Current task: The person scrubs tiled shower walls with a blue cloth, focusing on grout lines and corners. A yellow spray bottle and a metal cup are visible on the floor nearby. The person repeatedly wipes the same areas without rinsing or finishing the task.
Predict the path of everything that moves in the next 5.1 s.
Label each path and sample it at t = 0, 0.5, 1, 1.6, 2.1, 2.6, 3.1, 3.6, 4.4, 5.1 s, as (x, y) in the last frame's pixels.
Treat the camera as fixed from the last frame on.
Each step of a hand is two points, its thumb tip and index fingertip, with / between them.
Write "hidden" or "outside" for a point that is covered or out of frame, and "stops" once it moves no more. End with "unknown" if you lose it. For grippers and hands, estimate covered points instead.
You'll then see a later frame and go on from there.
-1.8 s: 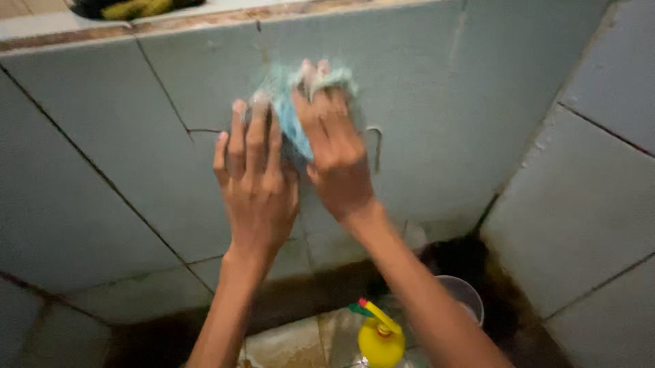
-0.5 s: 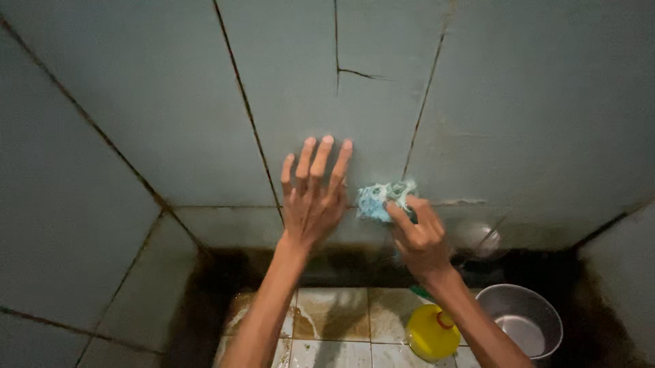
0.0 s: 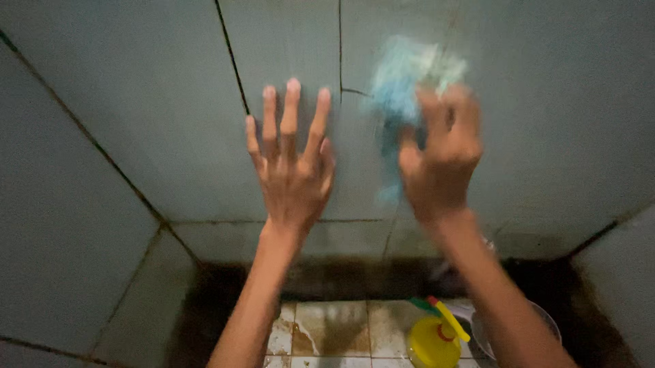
blue mesh scrubbing cloth: (414, 82) (422, 23) (372, 70) outside (380, 46) (383, 116) (396, 178) (367, 134) (330, 20) (334, 124)
left hand: (325, 140)/(329, 101) (306, 118)/(321, 72) (303, 114)/(311, 67) (300, 118)/(299, 67) (304, 119)/(296, 70) (305, 123)/(290, 78) (308, 133)/(284, 87) (324, 137)/(294, 92) (313, 146)/(300, 101) (297, 150)/(293, 100)
right hand: (423, 129)/(419, 96) (415, 66)/(422, 47) (403, 96)/(387, 75) (447, 50)/outside (415, 68)/(393, 22) (401, 134)/(383, 113) (403, 194)/(401, 176) (376, 142)/(363, 126) (384, 32)/(354, 10) (344, 131)/(325, 115)

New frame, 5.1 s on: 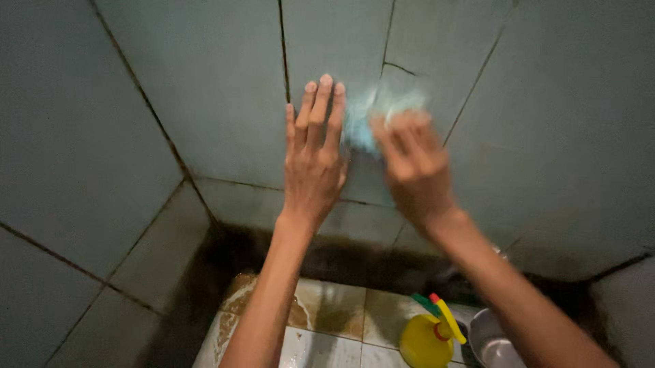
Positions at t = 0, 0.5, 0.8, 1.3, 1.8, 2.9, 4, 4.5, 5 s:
blue mesh scrubbing cloth: (379, 117) (348, 98) outside outside outside outside outside outside (416, 1)
left hand: (336, 140)/(342, 89) (313, 120)/(316, 51) (294, 109)/(309, 40) (280, 98)/(291, 19) (285, 90)/(285, 12) (289, 87)/(284, 15) (291, 80)/(267, 4) (295, 82)/(266, 9) (294, 86)/(273, 10)
right hand: (387, 124)/(371, 106) (357, 118)/(344, 98) (446, 4)/outside (388, 8)/outside (444, 26)/outside (436, 10)/outside (333, 4)/outside outside (445, 14)/outside

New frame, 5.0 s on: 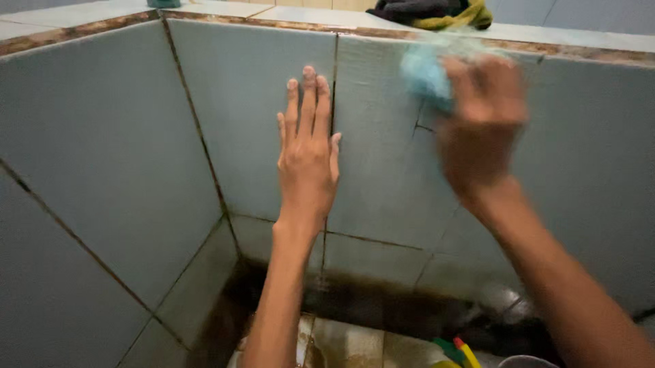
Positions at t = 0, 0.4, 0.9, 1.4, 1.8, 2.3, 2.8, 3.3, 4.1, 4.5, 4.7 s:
blue mesh scrubbing cloth: (440, 70) (361, 130) (379, 146) (335, 152) (339, 155) (344, 91) (337, 146) (326, 203) (324, 201) (316, 178) (319, 222)
left hand: (333, 133)/(324, 77) (328, 137)/(323, 81) (315, 155)/(329, 101) (299, 162)/(316, 114) (305, 166)/(310, 118) (303, 180)/(307, 130) (312, 221)/(310, 177) (317, 227)/(312, 208) (310, 219)/(312, 206) (304, 207)/(302, 191) (307, 236)/(308, 218)
right hand: (464, 79)/(450, 63) (377, 135)/(362, 127) (393, 152)/(378, 141) (343, 160)/(335, 158) (348, 165)/(336, 156) (375, 111)/(357, 97) (353, 162)/(345, 152) (346, 225)/(325, 202) (341, 219)/(330, 207) (334, 204)/(322, 191) (329, 235)/(318, 220)

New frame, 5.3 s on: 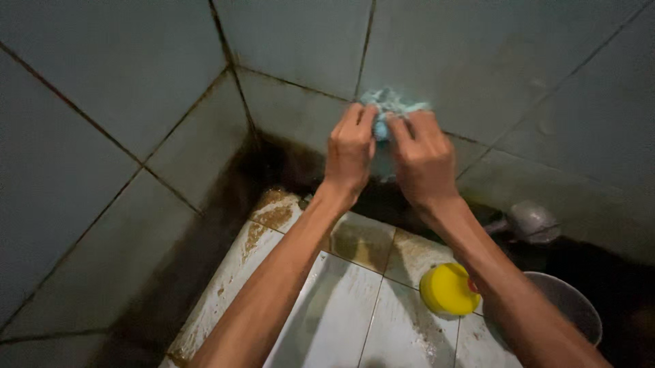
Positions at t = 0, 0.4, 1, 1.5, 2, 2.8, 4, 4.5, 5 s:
blue mesh scrubbing cloth: (389, 112) (380, 103) (467, 123) (389, 77) (453, 66) outside (548, 1) (517, 139) outside
left hand: (364, 130)/(372, 109) (357, 125)/(366, 101) (434, 136)/(445, 123) (365, 93)/(373, 78) (415, 89)/(429, 65) outside (489, 39)/(510, 9) (486, 145)/(500, 129) (590, 37)/(623, 7)
right hand: (399, 136)/(390, 115) (388, 128)/(381, 109) (468, 151)/(463, 127) (403, 111)/(395, 83) (454, 107)/(453, 68) outside (552, 46)/outside (520, 162)/(523, 134) (611, 75)/outside

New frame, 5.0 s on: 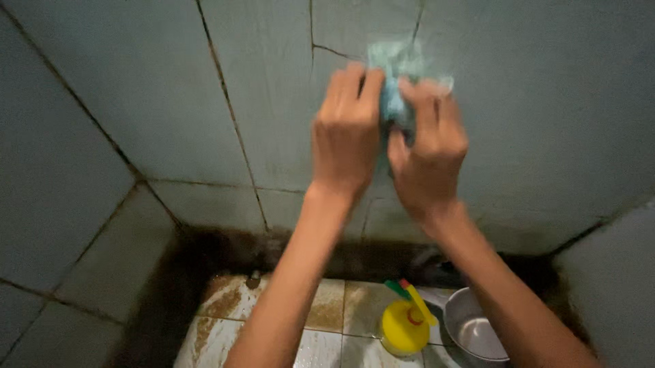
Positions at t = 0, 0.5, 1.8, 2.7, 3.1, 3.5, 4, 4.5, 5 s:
blue mesh scrubbing cloth: (402, 82) (403, 97) (355, 183) (353, 191) (273, 180) (370, 185) (251, 174) (324, 180) (385, 113)
left hand: (371, 104)/(376, 83) (374, 118)/(379, 98) (334, 190)/(340, 177) (330, 197)/(336, 184) (254, 190)/(257, 178) (348, 198)/(354, 187) (233, 185)/(235, 171) (304, 189)/(309, 177) (353, 135)/(362, 113)
right hand: (404, 125)/(407, 90) (411, 126)/(413, 95) (364, 205)/(357, 179) (356, 214)/(349, 193) (287, 201)/(279, 189) (376, 216)/(371, 194) (262, 193)/(250, 177) (332, 203)/(323, 184) (391, 141)/(387, 121)

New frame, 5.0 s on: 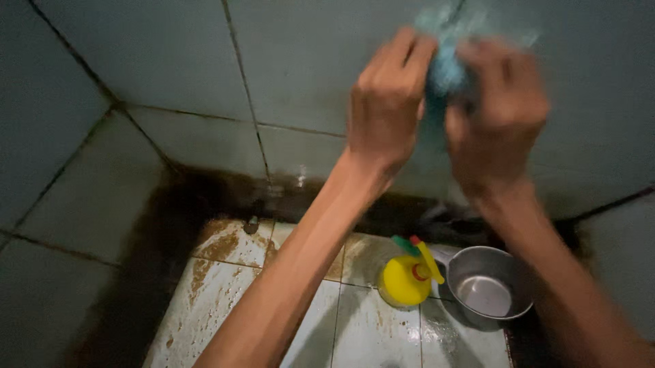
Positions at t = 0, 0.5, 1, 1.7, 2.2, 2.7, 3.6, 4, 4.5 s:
blue mesh scrubbing cloth: (458, 51) (420, 136) outside (407, 52) (313, 131) (252, 35) outside outside outside
left hand: (408, 79)/(428, 48) (394, 142)/(403, 124) outside (364, 77)/(375, 44) (293, 145)/(294, 121) (222, 58)/(215, 26) (239, 19)/outside outside outside
right hand: (456, 90)/(462, 61) (426, 170)/(425, 137) (475, 22)/outside (411, 95)/(420, 53) (326, 147)/(314, 127) (280, 83)/(262, 43) (308, 22)/outside outside outside

